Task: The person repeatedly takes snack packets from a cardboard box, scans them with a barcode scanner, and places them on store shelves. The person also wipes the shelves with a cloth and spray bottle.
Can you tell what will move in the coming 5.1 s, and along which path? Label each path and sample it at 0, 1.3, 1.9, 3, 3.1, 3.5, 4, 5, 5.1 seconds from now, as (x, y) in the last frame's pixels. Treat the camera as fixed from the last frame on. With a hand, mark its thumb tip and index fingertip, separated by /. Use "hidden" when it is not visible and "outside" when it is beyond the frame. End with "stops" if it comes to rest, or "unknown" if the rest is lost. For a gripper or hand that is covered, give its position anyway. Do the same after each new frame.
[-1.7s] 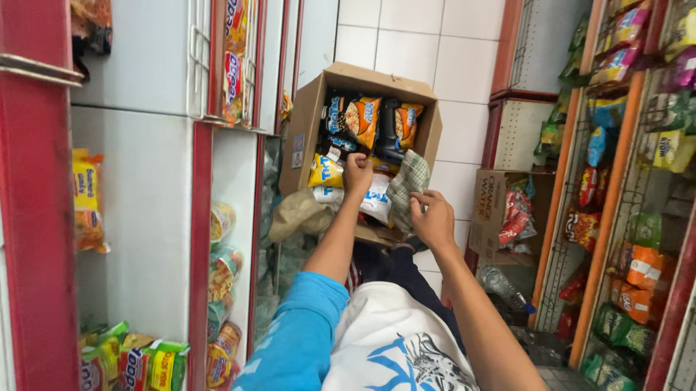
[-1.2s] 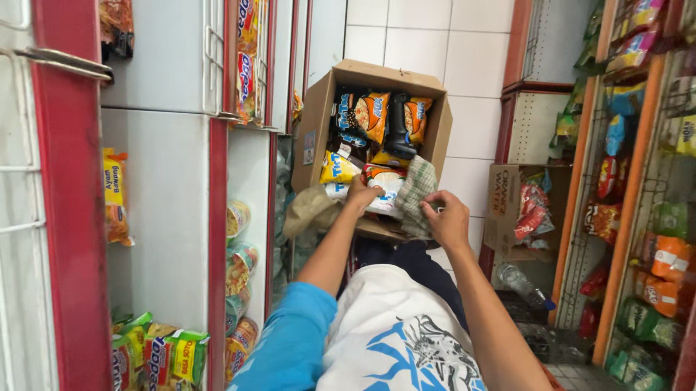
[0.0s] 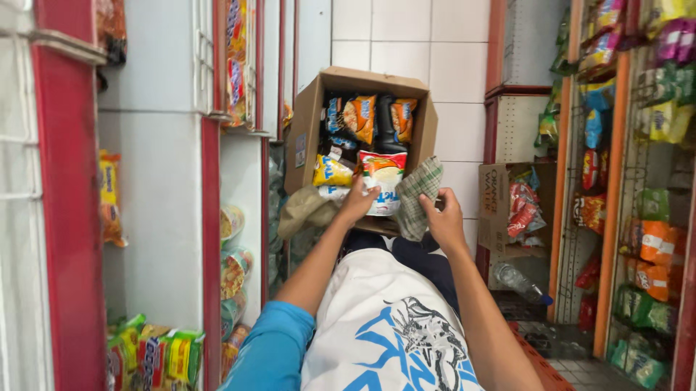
olive-beige cleaning cloth: (303, 211) (336, 172) (485, 144) outside outside outside outside outside outside
blue spray bottle: hidden hidden (502, 200) (673, 149) (677, 116) outside outside outside outside
green checked cloth: (416, 197) (387, 174) (387, 174) (387, 174) (387, 174) hidden hidden hidden hidden
white and red TicTac snack packet: (382, 181) (367, 185) (367, 185) (367, 185) (367, 185) hidden hidden hidden hidden
left hand: (380, 188)/(367, 167) (337, 174)/(325, 160) (487, 128)/(478, 127) (673, 158)/outside (675, 126)/outside outside outside outside outside
right hand: (421, 197)/(428, 195) (344, 216)/(346, 180) (481, 216)/(535, 173) outside outside outside outside outside outside

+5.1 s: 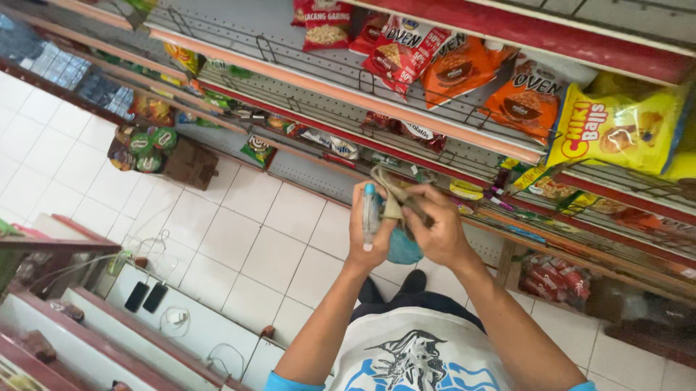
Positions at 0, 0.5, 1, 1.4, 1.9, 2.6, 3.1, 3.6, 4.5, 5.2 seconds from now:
olive-beige cleaning cloth: (394, 195) (499, 172) (655, 135) (526, 52) (614, 66) (580, 26) (602, 41) (624, 39) outside (404, 13)
blue spray bottle: (391, 236) (461, 197) (494, 129) (402, 65) (420, 66) (463, 77) (473, 71) (476, 71) (336, 55) (313, 58)
left hand: (393, 213)/(385, 195) (477, 166)/(480, 152) (556, 70)/(541, 75) (436, 42)/(445, 17) (454, 60)/(456, 24) (496, 68)/(511, 21) (496, 64)/(507, 29) (497, 64)/(510, 27) (356, 41)/(361, 8) (325, 46)/(328, 25)
right hand: (406, 208)/(405, 193) (509, 178)/(514, 158) (668, 146)/(694, 130) (474, 78)/(502, 39) (557, 69)/(591, 53) (527, 54)/(545, 10) (530, 64)/(566, 23) (556, 55)/(590, 9) (391, 12)/outside (353, 47)/outside

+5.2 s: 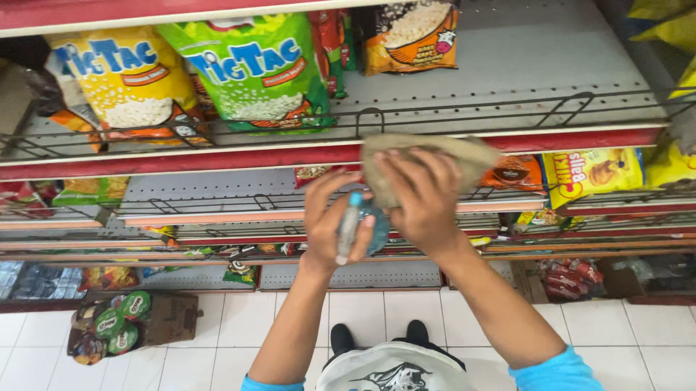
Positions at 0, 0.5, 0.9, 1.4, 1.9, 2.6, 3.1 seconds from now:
olive-beige cleaning cloth: (424, 163) (566, 158) (451, 164) (295, 167) (440, 147) (287, 149) (229, 151)
blue spray bottle: (362, 228) (431, 242) (358, 242) (282, 248) (324, 227) (280, 245) (213, 257)
left hand: (371, 215)/(364, 195) (455, 200)/(455, 191) (363, 192)/(358, 197) (264, 217)/(265, 205) (326, 207)/(322, 188) (254, 223)/(261, 200) (180, 220)/(192, 205)
right hand: (385, 200)/(386, 159) (519, 175)/(535, 150) (417, 199)/(416, 159) (297, 194)/(258, 174) (422, 170)/(399, 157) (296, 191)/(247, 172) (243, 191)/(188, 173)

